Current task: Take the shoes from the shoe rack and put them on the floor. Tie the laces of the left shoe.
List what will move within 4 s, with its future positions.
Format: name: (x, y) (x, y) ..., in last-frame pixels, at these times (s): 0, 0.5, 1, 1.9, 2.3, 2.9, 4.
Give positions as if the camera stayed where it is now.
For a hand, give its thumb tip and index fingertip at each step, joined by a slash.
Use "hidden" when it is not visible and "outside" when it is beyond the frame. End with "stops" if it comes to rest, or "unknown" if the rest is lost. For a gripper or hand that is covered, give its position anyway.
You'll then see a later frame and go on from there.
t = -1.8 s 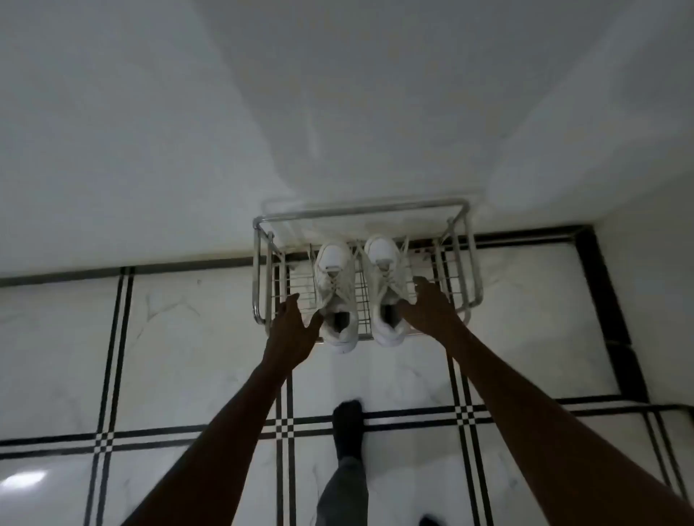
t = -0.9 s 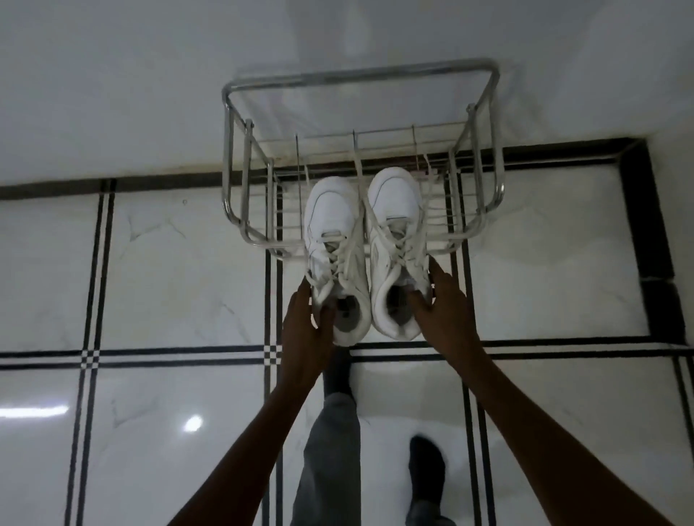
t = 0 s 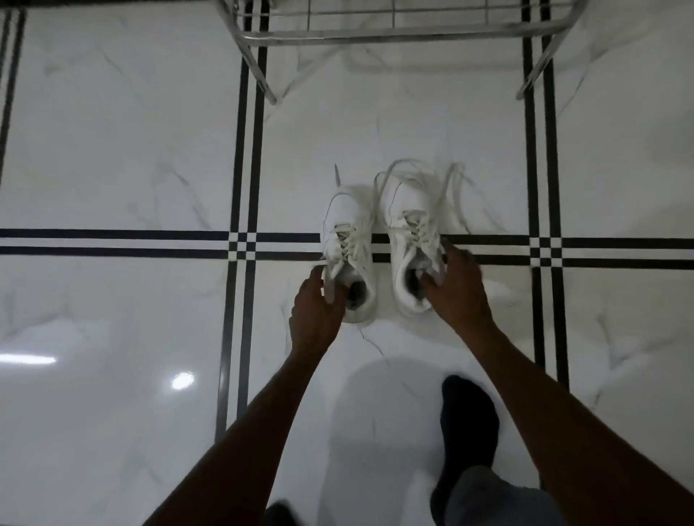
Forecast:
white sneaker (left foot): (349, 254) (347, 261) (342, 268) (325, 282) (328, 273) (329, 268) (328, 266)
left hand: (344, 279)/(329, 266) (338, 259)/(332, 255) (312, 251)/(314, 255) (299, 222)/(313, 228) (309, 223)/(325, 222) (236, 233)/(248, 251) (291, 261)/(296, 240)
right hand: (422, 275)/(436, 250) (347, 252)/(355, 260) (361, 243)/(368, 250) (298, 253)/(312, 267) (327, 230)/(328, 225) (380, 222)/(385, 245) (347, 251)/(342, 226)

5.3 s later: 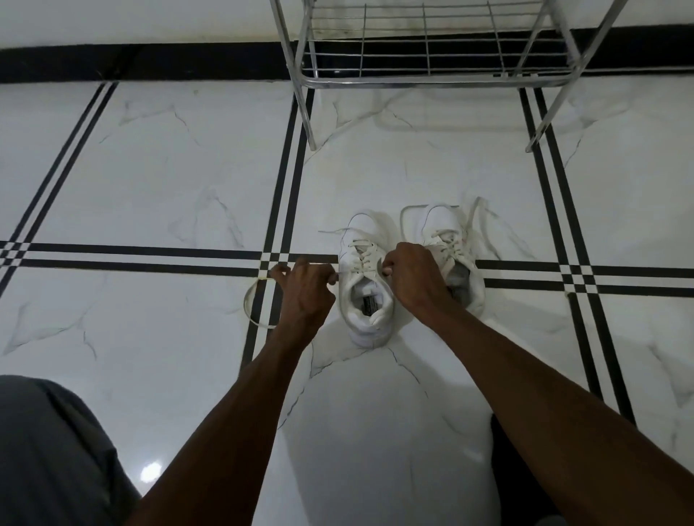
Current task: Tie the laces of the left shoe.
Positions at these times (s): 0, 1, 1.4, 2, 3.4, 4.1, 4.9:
left hand: (312, 290)/(332, 286) (345, 243)/(358, 234) (351, 248)/(355, 231) (347, 245)/(345, 230) (321, 265)/(325, 257) (336, 270)/(341, 269) (312, 276)/(331, 271)
right hand: (399, 270)/(398, 284) (381, 242)/(379, 228) (357, 245)/(356, 245) (367, 251)/(363, 249) (374, 258)/(394, 247) (400, 246)/(388, 241) (408, 270)/(395, 268)

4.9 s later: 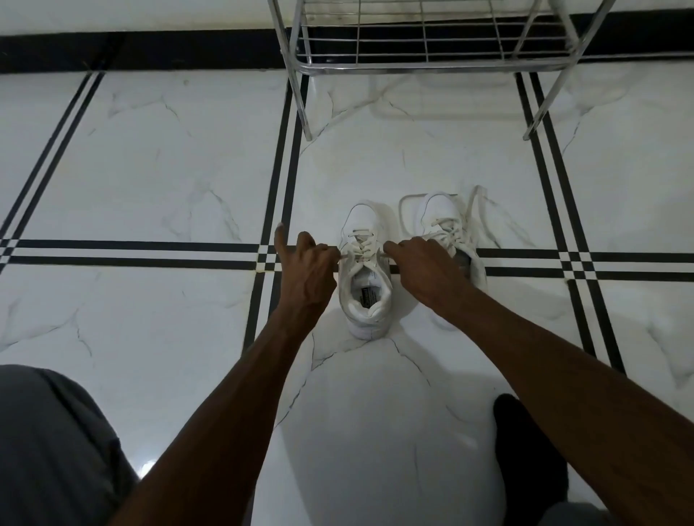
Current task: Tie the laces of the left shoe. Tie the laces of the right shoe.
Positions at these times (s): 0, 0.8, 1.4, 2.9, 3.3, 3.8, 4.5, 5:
white sneaker (left foot): (364, 270) (323, 269) (332, 262) stops
white sneaker (right foot): (451, 257) (451, 257) (456, 261) (417, 276) (423, 276) (421, 275) stops
left hand: (312, 267)/(330, 262) (285, 239)/(304, 257) (449, 260)/(428, 253) (385, 250)/(385, 251) (417, 201)/(418, 210) (415, 217)/(420, 231) (313, 230)/(302, 240) (379, 258)/(393, 255)
right hand: (409, 259)/(396, 257) (352, 260)/(344, 257) (451, 254)/(468, 251) (433, 250)/(436, 257) (414, 232)/(404, 236) (428, 236)/(433, 229) (463, 252)/(467, 259) (436, 256)/(430, 257)

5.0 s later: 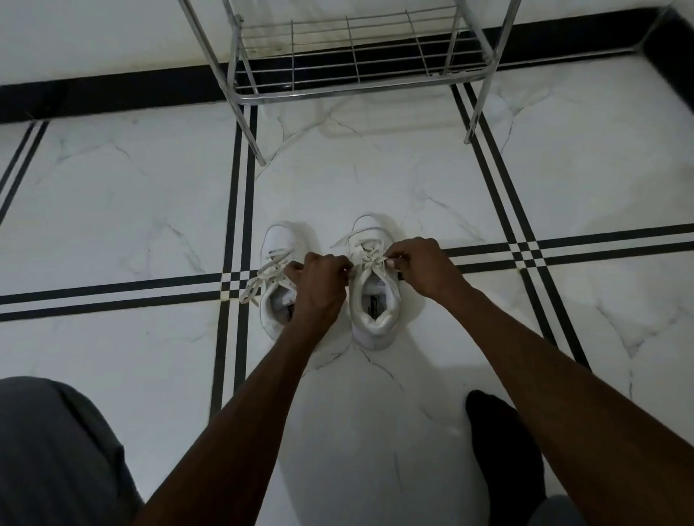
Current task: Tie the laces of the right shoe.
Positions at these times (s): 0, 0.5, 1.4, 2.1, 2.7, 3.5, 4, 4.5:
left hand: (337, 272)/(352, 267) (331, 280)/(345, 258) (330, 283)/(340, 274) (359, 234)/(366, 234) (363, 250)/(365, 230) (357, 249)/(358, 222) (334, 254)/(343, 253) (319, 273)/(328, 271)
right hand: (391, 263)/(386, 265) (403, 267)/(395, 268) (399, 270)/(406, 280) (387, 241)/(375, 223) (367, 237)/(365, 242) (374, 245)/(377, 242) (409, 255)/(413, 256) (424, 267)/(427, 274)

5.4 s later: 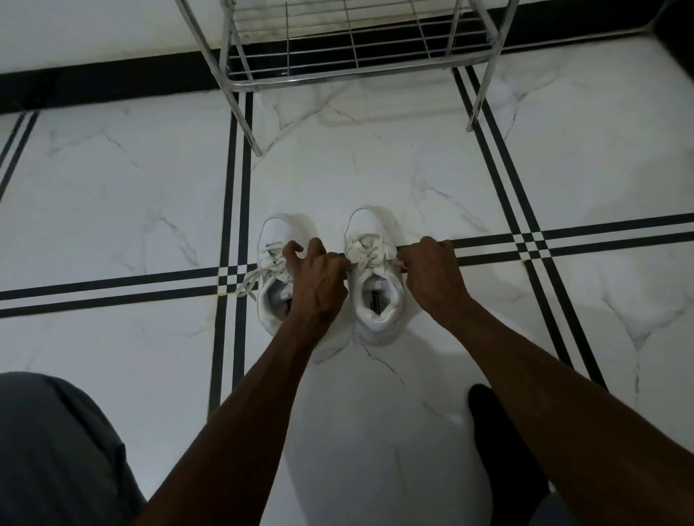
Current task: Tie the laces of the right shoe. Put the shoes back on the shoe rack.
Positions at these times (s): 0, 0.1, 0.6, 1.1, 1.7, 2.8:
white sneaker (left foot): (280, 274) (280, 274) (285, 283) (311, 267) outside outside
white sneaker (right foot): (373, 275) (375, 276) (364, 273) (363, 261) (460, 11) outside
left hand: (323, 288)/(339, 284) (326, 285)/(342, 283) (267, 250)/(262, 275) (311, 285)/(302, 275) (341, 73)/(313, 68) outside
right hand: (418, 270)/(410, 279) (407, 265)/(407, 277) (373, 290)/(375, 278) (375, 274)/(381, 270) (499, 43)/(490, 27) outside

